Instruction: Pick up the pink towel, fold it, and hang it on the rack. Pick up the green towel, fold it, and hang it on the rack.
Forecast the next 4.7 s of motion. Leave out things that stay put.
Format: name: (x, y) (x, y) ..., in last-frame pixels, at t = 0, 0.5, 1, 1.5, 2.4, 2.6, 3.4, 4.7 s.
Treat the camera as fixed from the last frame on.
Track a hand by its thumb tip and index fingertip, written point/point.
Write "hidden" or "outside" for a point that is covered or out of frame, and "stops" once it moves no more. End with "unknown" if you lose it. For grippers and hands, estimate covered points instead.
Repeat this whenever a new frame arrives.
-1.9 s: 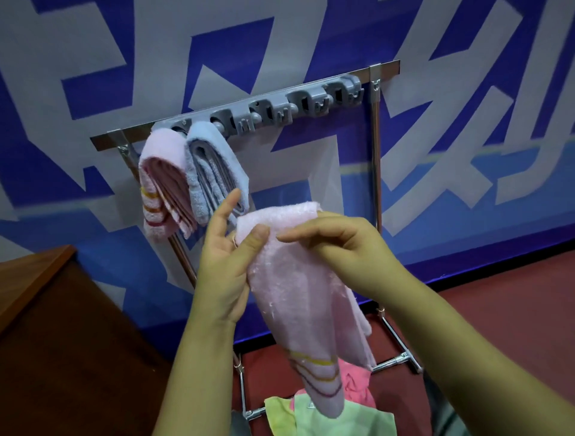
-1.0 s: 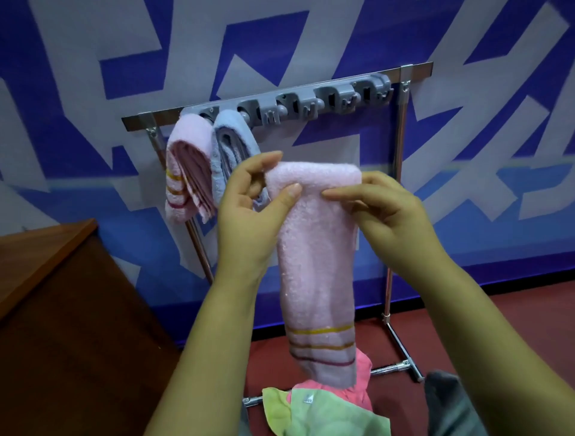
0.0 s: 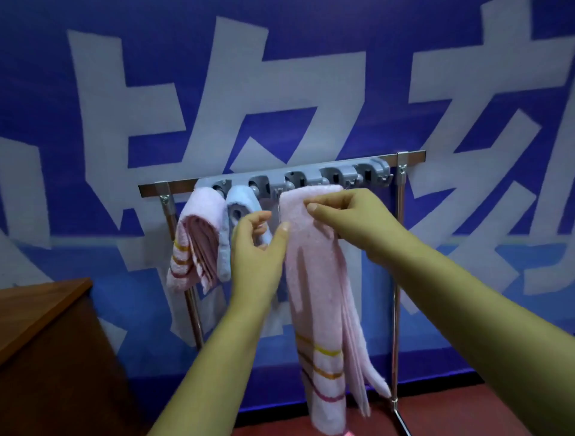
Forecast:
light pink striped towel: (316, 292) (303, 196) (272, 186) (268, 178) (285, 186) (287, 188) (286, 228) hidden
left hand: (285, 222)/(275, 211) (320, 184)/(287, 170) (283, 196)/(244, 173) (272, 197)/(239, 155) (272, 201)/(283, 170) (268, 201)/(288, 176) (285, 198)/(301, 187) outside
right hand: (309, 204)/(301, 205) (282, 139)/(280, 151) (245, 127)/(247, 137) (248, 109)/(250, 116) (329, 152)/(329, 137) (342, 184)/(334, 169) (305, 262)/(295, 249) outside

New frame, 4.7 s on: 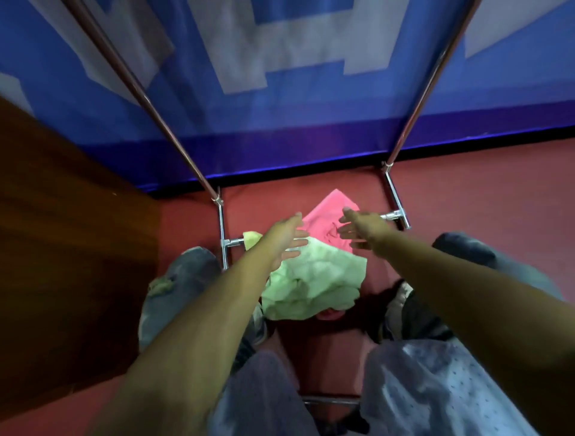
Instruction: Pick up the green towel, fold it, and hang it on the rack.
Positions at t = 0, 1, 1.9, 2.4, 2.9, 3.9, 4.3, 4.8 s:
light green towel: (314, 280) (313, 265) (323, 265) hidden hidden hidden hidden hidden
left hand: (301, 212)/(308, 224) (323, 256)/(324, 258) (323, 209)/(314, 197) outside unknown
right hand: (343, 208)/(337, 224) (334, 254)/(332, 248) (320, 204)/(321, 203) unknown

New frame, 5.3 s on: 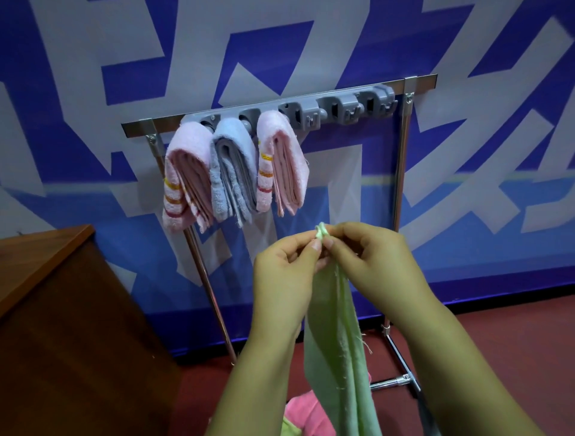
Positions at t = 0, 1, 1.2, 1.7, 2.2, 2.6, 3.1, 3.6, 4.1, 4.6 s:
light green towel: (337, 342) (341, 316) (339, 314) (342, 315) (333, 306) (328, 324) (333, 330) (333, 332) (334, 329) (337, 320)
left hand: (317, 241)/(327, 229) (318, 304)/(309, 284) (288, 280)/(280, 277) (266, 230)/(260, 208) (247, 232)/(233, 217) (273, 235)/(264, 234) (313, 235)/(309, 228) (308, 236)/(314, 223) (297, 220)/(308, 217) (305, 249)/(289, 229)
right hand: (324, 237)/(317, 234) (378, 209)/(361, 214) (388, 202)/(374, 209) (396, 200)/(384, 201) (423, 193)/(398, 195) (364, 219)/(362, 224) (321, 232)/(317, 224) (316, 238)/(310, 219) (329, 227)/(320, 222) (345, 221)/(330, 222)

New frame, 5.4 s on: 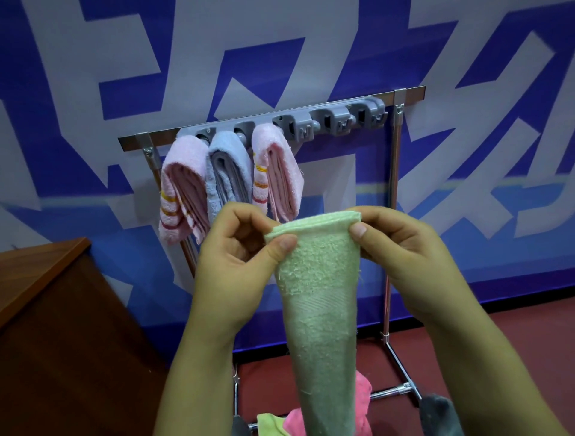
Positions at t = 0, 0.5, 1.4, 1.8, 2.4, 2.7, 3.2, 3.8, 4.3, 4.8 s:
light green towel: (322, 333) (320, 337) (338, 314) (335, 312) (315, 312) (310, 307) (308, 313) (289, 302) (304, 359) (304, 341)
left hand: (292, 241)/(274, 231) (321, 251)/(318, 210) (316, 186)/(316, 158) (296, 173)/(295, 148) (280, 164)/(278, 142) (259, 167)/(252, 145) (246, 167)/(236, 144) (263, 138)/(259, 120) (277, 259)/(274, 260) (286, 310)/(268, 254)
right hand: (354, 229)/(334, 220) (329, 242)/(310, 232) (334, 298)/(340, 291) (336, 291)/(335, 289) (318, 318)/(319, 314) (324, 310)/(329, 317) (327, 310)/(334, 308) (317, 335)/(287, 336) (322, 297)/(304, 275) (328, 304)/(306, 241)

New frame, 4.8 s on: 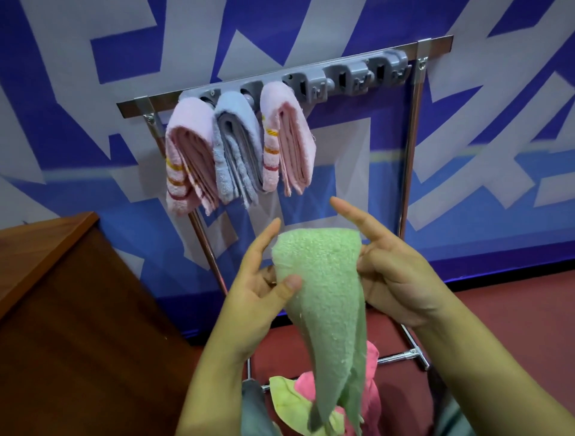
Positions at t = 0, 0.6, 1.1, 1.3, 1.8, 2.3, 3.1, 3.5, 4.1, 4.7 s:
light green towel: (326, 310) (315, 318) (324, 313) (328, 307) (345, 305) (353, 293) (344, 297) (328, 297) (352, 282) (336, 275)
left hand: (307, 278)/(284, 221) (301, 266)/(287, 214) (296, 256)/(297, 223) (310, 243)/(309, 207) (305, 241)/(309, 203) (331, 224)/(312, 175) (301, 202)/(286, 187) (294, 195)/(284, 174) (326, 199)/(309, 142) (314, 199)/(292, 162)
right hand: (350, 273)/(326, 207) (332, 278)/(322, 258) (351, 244)/(344, 201) (345, 245)/(377, 167) (351, 242)/(368, 168) (369, 240)/(394, 173) (369, 267)/(412, 167) (338, 223)/(324, 197) (421, 182)/(383, 141) (334, 216)/(343, 152)

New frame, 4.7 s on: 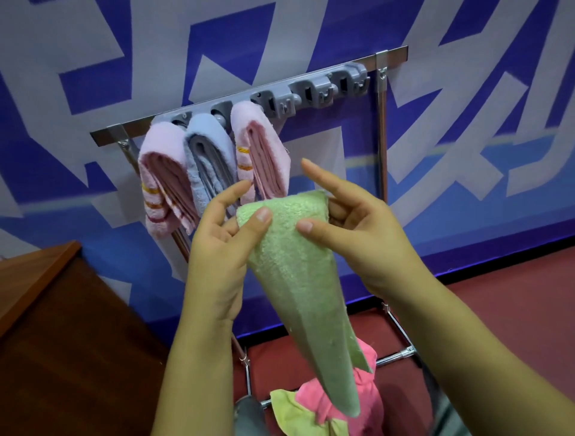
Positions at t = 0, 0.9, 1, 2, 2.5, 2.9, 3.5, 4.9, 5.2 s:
light green towel: (305, 283) (306, 285) (307, 280) (345, 264) (357, 175) (314, 103) (273, 86) (295, 155) (297, 154)
left hand: (278, 213)/(256, 180) (284, 218)/(255, 181) (285, 212)/(256, 181) (303, 174)/(299, 153) (357, 136)/(334, 123) (342, 89)/(288, 88) (297, 100)/(246, 85) (286, 112)/(299, 100) (311, 92)/(304, 85)
right hand: (299, 227)/(300, 167) (314, 220)/(317, 161) (313, 214)/(311, 170) (336, 190)/(326, 174) (330, 59)/(327, 87) (276, 9)/(281, 35) outside/(237, 22) (315, 179)/(311, 173) (320, 131)/(305, 151)

